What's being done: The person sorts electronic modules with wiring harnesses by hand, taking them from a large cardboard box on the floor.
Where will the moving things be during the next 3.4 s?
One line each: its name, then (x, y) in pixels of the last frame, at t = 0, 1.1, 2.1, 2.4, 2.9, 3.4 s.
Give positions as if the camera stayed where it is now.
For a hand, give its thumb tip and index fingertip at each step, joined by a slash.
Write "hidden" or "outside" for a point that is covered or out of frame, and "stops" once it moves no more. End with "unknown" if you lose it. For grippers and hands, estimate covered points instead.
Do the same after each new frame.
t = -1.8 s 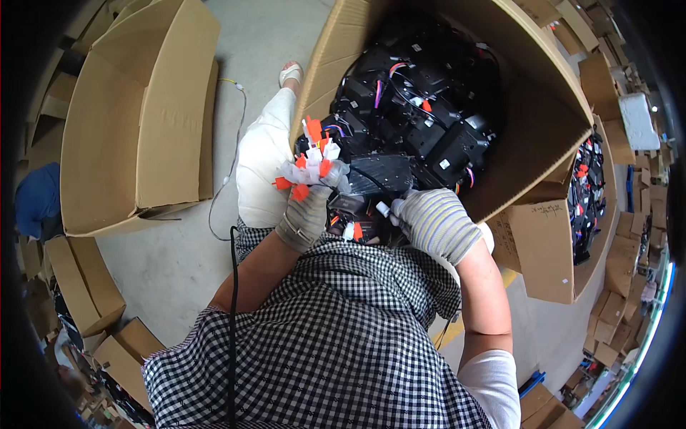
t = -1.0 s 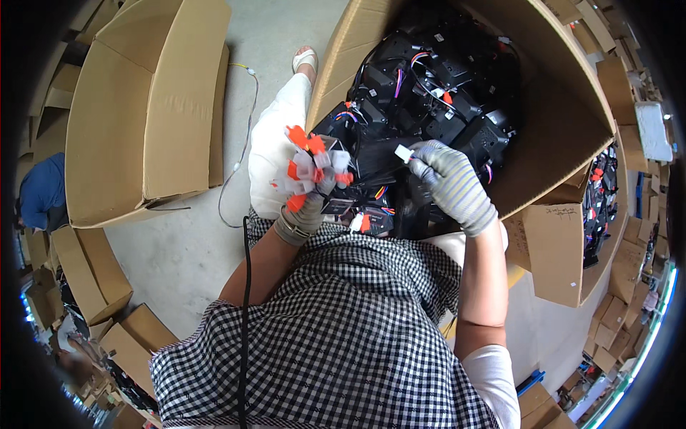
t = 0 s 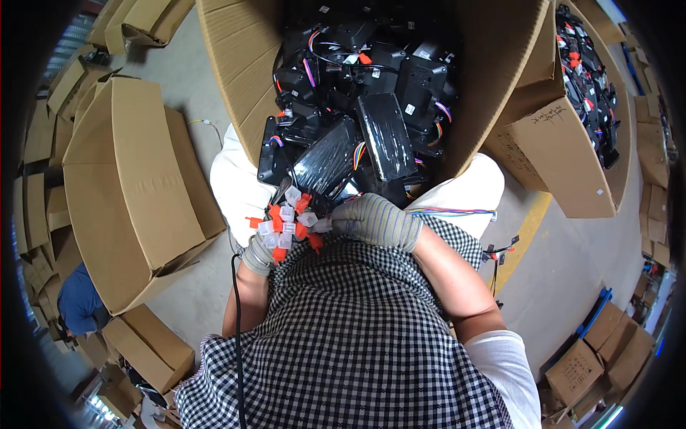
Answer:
large bunch of black modules with red and white connectors: (292, 218) (297, 230) (286, 184) (290, 177) (290, 154) (311, 154)
white test plug with coloured wires: (325, 225) (392, 64) (354, 170) (339, 179) (334, 166) (335, 179)
left hand: (292, 220)/(298, 199) (286, 223)/(298, 225) (289, 181)/(291, 185) (276, 177)/(281, 184) (317, 163)/(311, 156) (328, 185)/(330, 167)
right hand: (339, 226)/(337, 224) (397, 70)/(396, 70) (358, 188)/(356, 192) (359, 188)/(348, 166) (368, 165)/(339, 143) (361, 177)/(345, 157)

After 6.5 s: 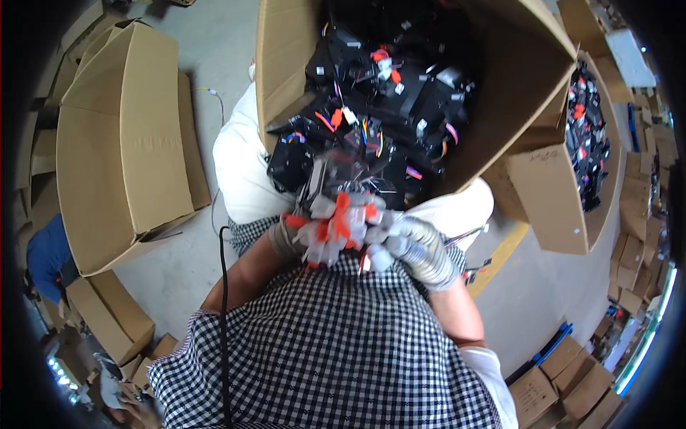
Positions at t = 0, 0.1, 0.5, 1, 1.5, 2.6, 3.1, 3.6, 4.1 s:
large bunch of black modules with red and white connectors: (343, 218) (337, 216) (328, 197) (318, 208) (333, 229) (343, 228) (311, 191) (339, 176) (335, 185)
white test plug with coloured wires: (390, 220) (383, 234) (403, 228) (389, 221) (377, 233) (303, 118) (370, 185) (403, 174) (413, 207)
left hand: (348, 203)/(363, 213) (332, 205)/(348, 213) (318, 181)/(322, 185) (299, 197)/(322, 190) (330, 214)/(346, 209) (337, 208)/(360, 210) (319, 197)/(338, 172) (336, 184)/(343, 168) (334, 197)/(347, 178)
right hand: (401, 245)/(371, 237) (411, 240)/(383, 231) (412, 236)/(399, 241) (407, 219)/(402, 237) (401, 231)/(378, 243) (316, 122)/(308, 118) (375, 198)/(365, 186) (420, 183)/(379, 182) (424, 218)/(421, 204)

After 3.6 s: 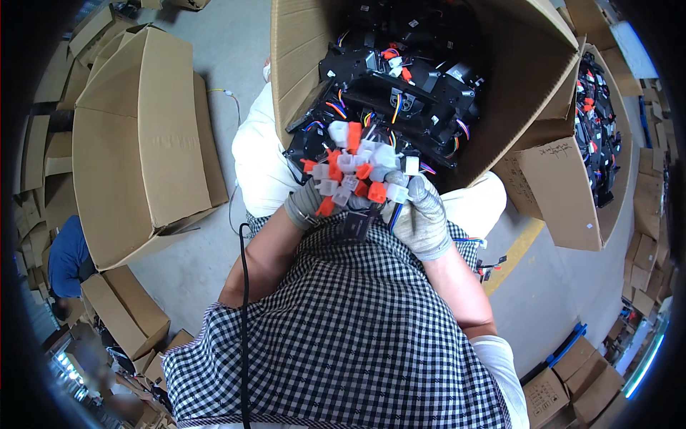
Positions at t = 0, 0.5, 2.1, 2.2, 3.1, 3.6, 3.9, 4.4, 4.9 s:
large bunch of black modules with red and white connectors: (352, 172) (348, 181) (299, 123) (288, 119) (158, 176) (110, 235) (103, 197) (133, 189) (155, 185)
white test plug with coloured wires: (412, 166) (423, 199) (480, 191) (482, 191) hidden hidden (404, 156) (437, 153) (415, 164)
large open plain cardboard box: (145, 145) (145, 145) (145, 145) (145, 145) (145, 145) (145, 145) (145, 145) (145, 145) (139, 169)
left hand: (349, 179)/(355, 163) (348, 192)/(360, 173) (317, 111)/(325, 90) (296, 106)/(306, 82) unknown
right hand: (428, 174)/(389, 175) (433, 209)/(431, 195) (478, 201)/(480, 190) (478, 202)/(480, 191) (285, 196)/(291, 192) (290, 210)/(277, 201) (398, 167)/(408, 162) (437, 157)/(437, 164) (415, 170)/(416, 175)

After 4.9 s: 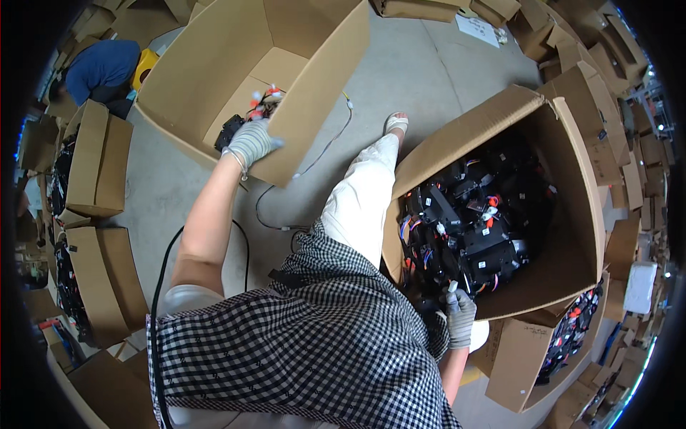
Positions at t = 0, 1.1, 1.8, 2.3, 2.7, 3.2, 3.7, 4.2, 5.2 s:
white test plug with coloured wires: (452, 287) (412, 313) (407, 261) (402, 272) (380, 275) (377, 282) (373, 288) (375, 295) (373, 298)
large open plain cardboard box: (257, 86) (296, 129) stops
small bunch of black display modules with wiring harnesses: hidden (421, 269) (406, 246) (407, 253) (400, 249) (417, 254) (420, 248) (424, 241) (416, 237)
left hand: (248, 106)/(261, 92) (420, 203)/(436, 202) (380, 247)/(391, 229) (394, 253)/(397, 257) (390, 280)/(394, 264) (397, 290)/(403, 281) (370, 293)/(379, 282) (407, 237)/(413, 233) (393, 235)/(396, 214)
right hand: (450, 292)/(446, 294) (417, 318)/(420, 308) (410, 268)/(397, 273) (406, 275)/(396, 278) (394, 286)/(390, 279) (399, 298)/(401, 301) (380, 295)/(375, 289) (384, 302)/(377, 295) (383, 307)/(381, 306)

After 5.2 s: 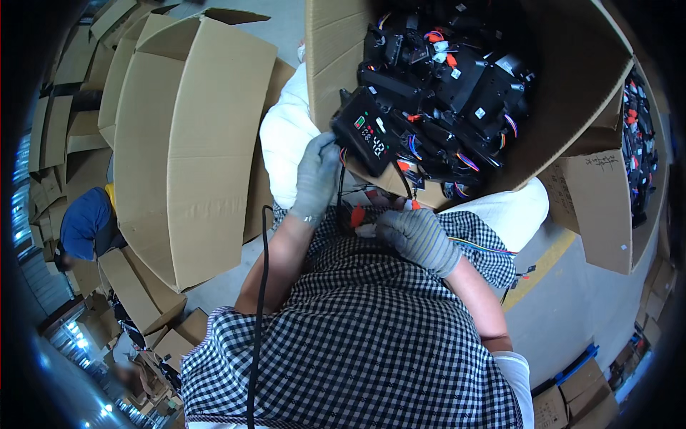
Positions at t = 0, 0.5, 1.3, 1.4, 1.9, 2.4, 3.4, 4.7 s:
white test plug with coloured wires: (366, 231) (394, 194) (414, 175) (425, 186) (412, 190) (404, 200) (390, 262) (423, 85)
small bunch of black display modules with wiring harnesses: (364, 137) (340, 162) (376, 186) (378, 181) (384, 182) (387, 181) (387, 174) (354, 173)
left hand: (341, 154)/(332, 131) (284, 184)/(277, 159) (388, 206)/(400, 175) (386, 203)/(398, 180) (381, 198)/(385, 176) (383, 213)/(391, 180) (383, 260)/(389, 226) (344, 195)/(377, 192)
right hand: (382, 233)/(382, 233) (399, 200)/(400, 195) (421, 184)/(411, 191) (431, 193)/(421, 202) (425, 188)/(415, 207) (424, 195)/(405, 214) (421, 157)/(419, 136) (415, 98)/(424, 96)

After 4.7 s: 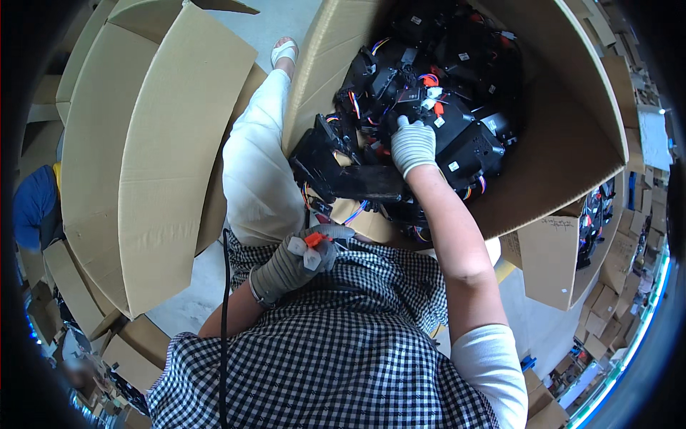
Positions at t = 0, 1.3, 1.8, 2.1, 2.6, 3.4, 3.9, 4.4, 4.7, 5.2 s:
white test plug with coloured wires: (403, 122) (355, 242) (350, 262) (348, 259) (355, 246) (444, 90) (336, 231) (377, 231) (365, 225) (355, 235)
small bunch of black display modules with wiring harnesses: (327, 214) (324, 229) (327, 239) (328, 239) (330, 225) (314, 212) (313, 187) (309, 187) (327, 197) (338, 196)
left hand: (319, 241)/(344, 232) (332, 250)/(329, 240) (328, 269)/(329, 253) (328, 267)/(328, 253) (329, 248)/(330, 244) (311, 225)/(332, 228) (325, 206)/(332, 179) (314, 198)/(322, 184) (333, 205)/(336, 193) (328, 223)/(328, 212)
right hand: (392, 134)/(401, 132) (362, 250)/(359, 250) (359, 268)/(351, 269) (364, 269)/(352, 267) (377, 250)/(366, 250) (442, 98)/(446, 105) (346, 236)/(346, 233) (380, 241)/(367, 245) (374, 233)/(364, 240) (381, 239)/(375, 218)

